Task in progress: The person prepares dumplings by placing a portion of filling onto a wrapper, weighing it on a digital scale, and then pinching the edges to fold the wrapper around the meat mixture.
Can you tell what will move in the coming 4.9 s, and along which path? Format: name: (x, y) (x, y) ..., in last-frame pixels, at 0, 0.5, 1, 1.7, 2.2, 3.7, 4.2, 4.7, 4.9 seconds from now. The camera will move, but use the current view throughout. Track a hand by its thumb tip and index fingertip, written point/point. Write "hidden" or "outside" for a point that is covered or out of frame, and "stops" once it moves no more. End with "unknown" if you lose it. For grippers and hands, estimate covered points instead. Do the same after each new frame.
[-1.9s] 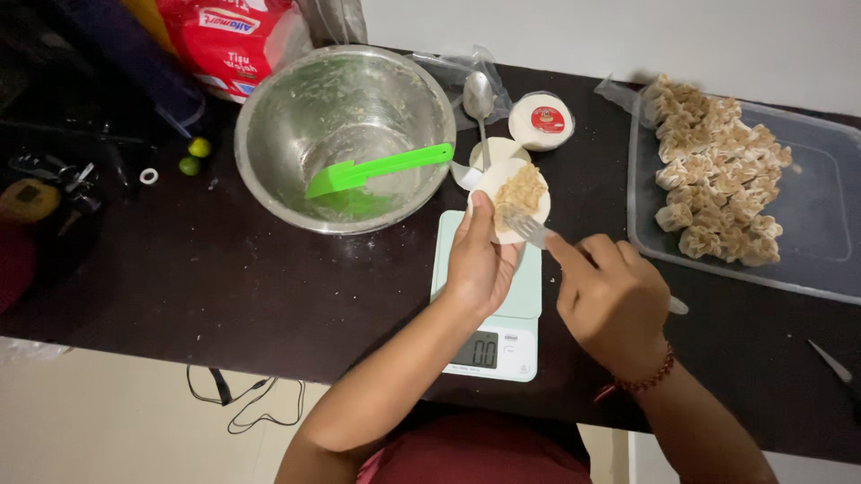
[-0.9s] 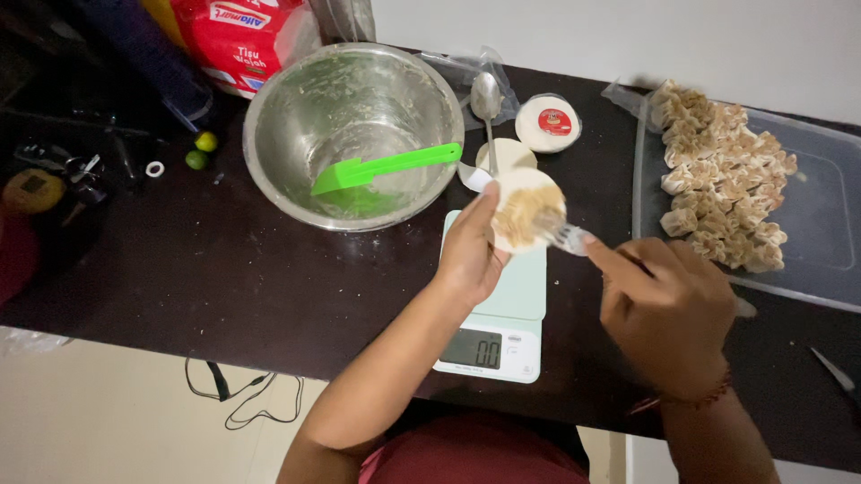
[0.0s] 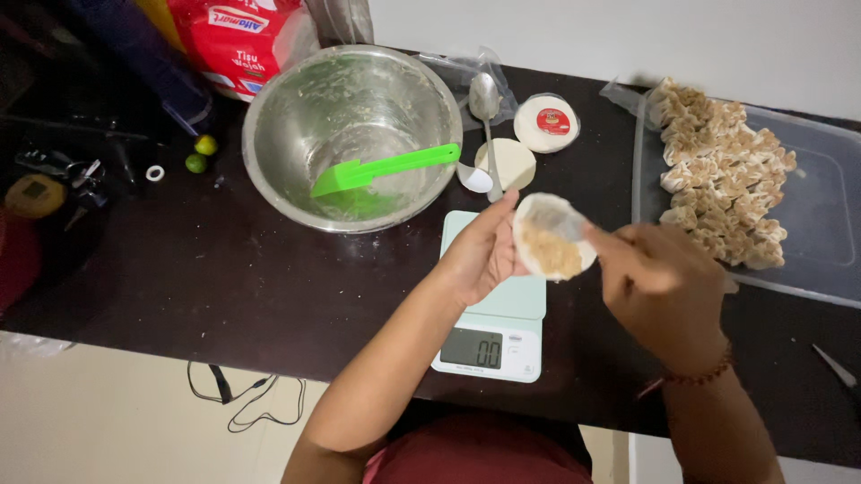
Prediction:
metal fork: (580, 229) (601, 223) (581, 226) (588, 223) (592, 223) (588, 231) (570, 228) (561, 227) (621, 216)
round dumpling wrapper with meat filling: (553, 239) (538, 217) (539, 227) (534, 232) (522, 213) (510, 194) (513, 196) (523, 204) (511, 199)
left hand: (514, 194)/(554, 211) (514, 204)/(534, 200) (511, 208)/(529, 205) (509, 210)/(526, 210) (496, 197)/(510, 195) (477, 183)/(497, 173) (478, 185)/(499, 178) (502, 195)/(526, 186) (489, 187)/(516, 177)
right hand: (627, 232)/(584, 226) (629, 225)/(617, 235) (635, 233)/(586, 226) (633, 222)/(593, 227) (623, 222)/(598, 224) (633, 236)/(592, 232) (615, 239)/(577, 229) (599, 244)/(566, 228) (660, 229)/(627, 223)

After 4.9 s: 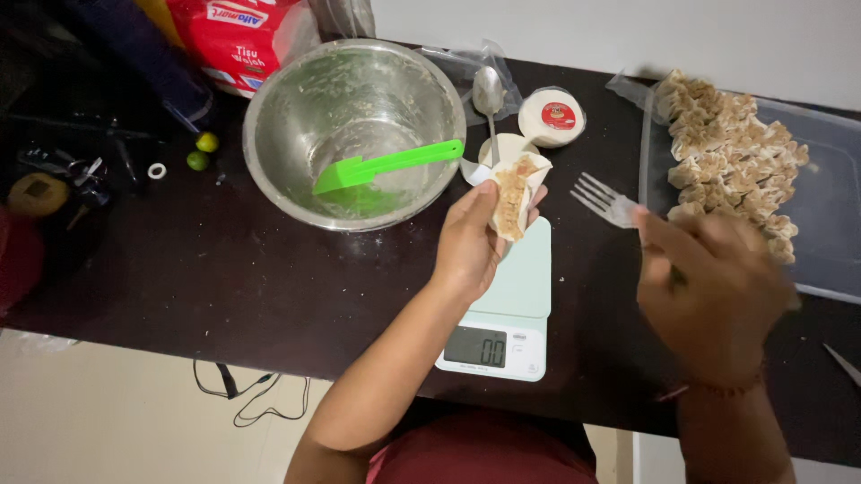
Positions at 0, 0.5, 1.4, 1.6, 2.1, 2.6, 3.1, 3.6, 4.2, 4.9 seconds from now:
metal fork: (628, 212) (598, 231) (570, 239) (588, 231) (585, 224) (587, 224) (581, 228) (592, 220) (598, 215) (518, 117)
round dumpling wrapper with meat filling: (515, 195) (522, 198) (525, 196) (515, 186) (514, 185) (517, 188) (529, 214) (533, 211) (506, 183) (404, 148)
left hand: (493, 183)/(521, 173) (499, 189)/(524, 191) (491, 188)/(514, 175) (479, 179)/(501, 166) (475, 178)/(501, 165) (477, 178)/(505, 165) (506, 195)/(524, 189) (506, 194)/(527, 192) (464, 174)/(494, 160) (352, 147)/(381, 125)
right hand: (668, 227)/(635, 220) (645, 237)/(604, 230) (609, 260)/(574, 242) (637, 243)/(594, 231) (636, 238)/(589, 227) (630, 235)/(592, 228) (614, 224)/(587, 232) (639, 229)/(598, 227) (637, 223)/(606, 216) (546, 144)/(528, 119)

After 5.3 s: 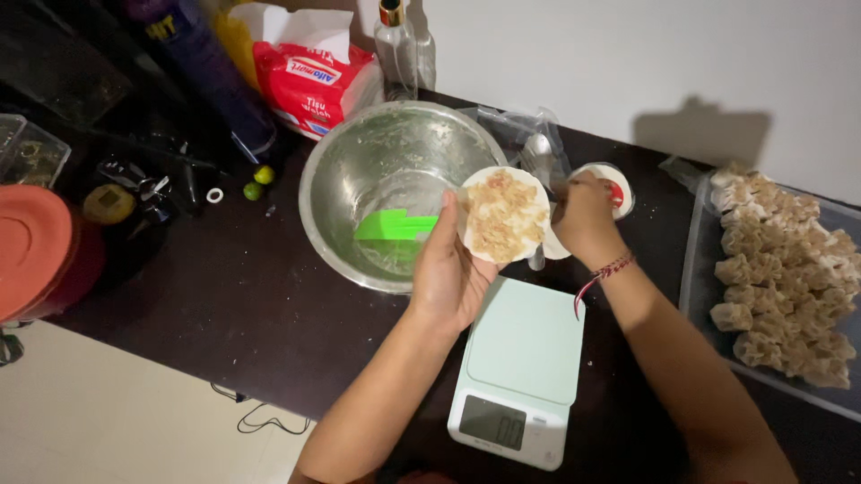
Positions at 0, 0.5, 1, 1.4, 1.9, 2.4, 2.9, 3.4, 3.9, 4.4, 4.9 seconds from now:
round dumpling wrapper with meat filling: (503, 214) (561, 246) (592, 291) (593, 291) (587, 293) (588, 294) (589, 297) (595, 303) (590, 300) (592, 302) (596, 304)
left hand: (447, 194)/(490, 179) (515, 217)/(550, 207) (555, 250)/(593, 244) (555, 254)/(594, 247) (557, 259)/(595, 264) (559, 260)/(592, 263) (562, 258)/(598, 256) (579, 278)/(608, 258) (564, 262)/(608, 256) (573, 271)/(608, 257) (565, 262)/(611, 260)
right hand: (562, 208)/(550, 190) (600, 266)/(603, 254) (610, 327)/(638, 299) (600, 325)/(628, 298) (595, 325)/(617, 303) (601, 321)/(611, 314) (605, 324)/(612, 322) (608, 320)/(618, 315) (618, 322)/(618, 318) (622, 319)/(631, 308) (632, 320)/(633, 319)

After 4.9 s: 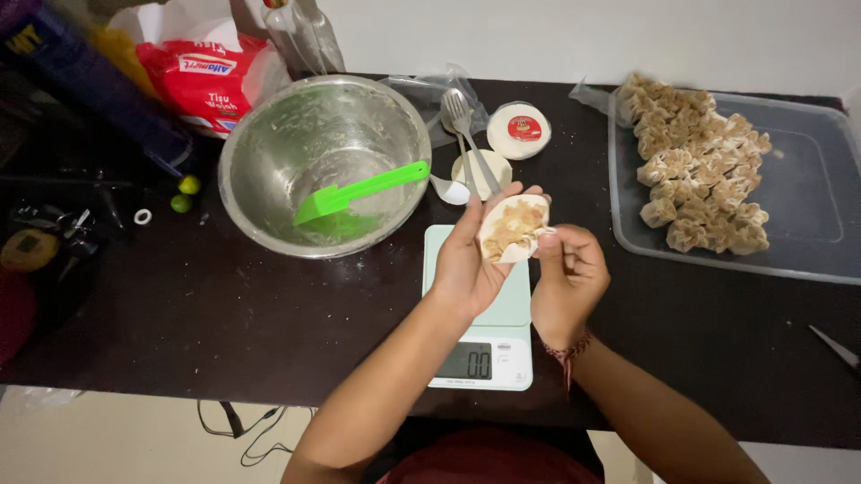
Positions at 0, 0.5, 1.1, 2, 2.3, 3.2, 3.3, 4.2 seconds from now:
round dumpling wrapper with meat filling: (514, 227) (517, 225) (508, 226) (499, 224) (506, 226) (498, 230) (495, 229) (518, 222)
left hand: (476, 196)/(519, 185) (489, 212)/(514, 188) (490, 202)/(521, 183) (456, 202)/(499, 182) (463, 192)/(520, 186) (477, 192)/(512, 184) (471, 191)/(514, 186) (472, 195)/(508, 178)
right hand: (548, 233)/(549, 232) (546, 232)/(549, 233) (536, 237)/(540, 219) (520, 239)/(527, 237) (531, 235)/(532, 220) (523, 243)/(520, 233) (526, 238)/(522, 232) (558, 236)/(561, 234)

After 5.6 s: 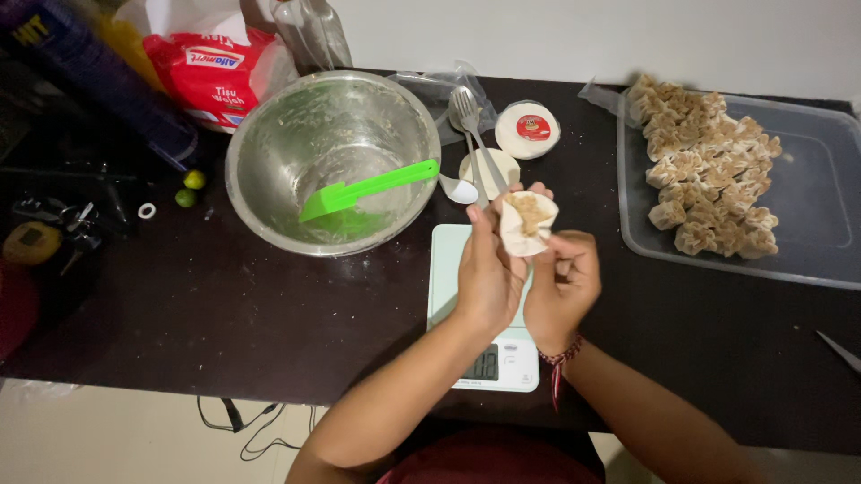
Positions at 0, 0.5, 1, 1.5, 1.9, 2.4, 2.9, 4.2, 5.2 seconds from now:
round dumpling wrapper with meat filling: (526, 222) (501, 217) (506, 219) (509, 227) (507, 231) (501, 229) (512, 239) (544, 235) (564, 235)
left hand: (471, 206)/(520, 188) (456, 190)/(499, 176) (463, 193)/(507, 180) (474, 199)/(517, 186) (484, 201)/(525, 189) (454, 199)/(511, 187) (469, 197)/(526, 191) (491, 203)/(545, 190) (558, 245)/(556, 222)
right hand: (544, 242)/(547, 243) (541, 237)/(540, 225) (538, 238)/(537, 220) (524, 247)/(532, 228) (522, 244)/(524, 234) (538, 235)/(527, 229) (531, 237)/(531, 231) (563, 235)/(558, 224) (568, 243)/(565, 232)

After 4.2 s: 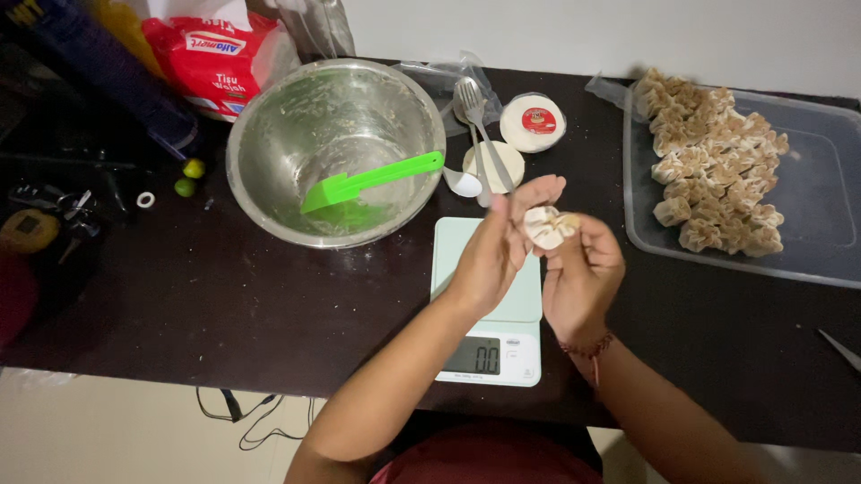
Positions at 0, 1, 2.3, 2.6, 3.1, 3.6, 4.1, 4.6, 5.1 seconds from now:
round dumpling wrapper with meat filling: (548, 227) (568, 228) (563, 231) (556, 235) (528, 248) (526, 244) (528, 240) (596, 218) (592, 235)
left hand: (495, 194)/(549, 182) (563, 237)/(562, 214) (571, 252)/(562, 215) (573, 275)/(573, 215) (585, 281)/(580, 217) (579, 272)/(553, 255) (580, 262)/(551, 242) (587, 236)/(584, 207) (591, 247)/(586, 222)
right hand: (567, 228)/(563, 217) (572, 236)/(569, 225) (573, 239)/(573, 236) (578, 234)/(573, 230) (563, 257)/(551, 247) (561, 261)/(548, 243) (536, 261)/(532, 235) (594, 241)/(590, 213) (640, 261)/(654, 202)

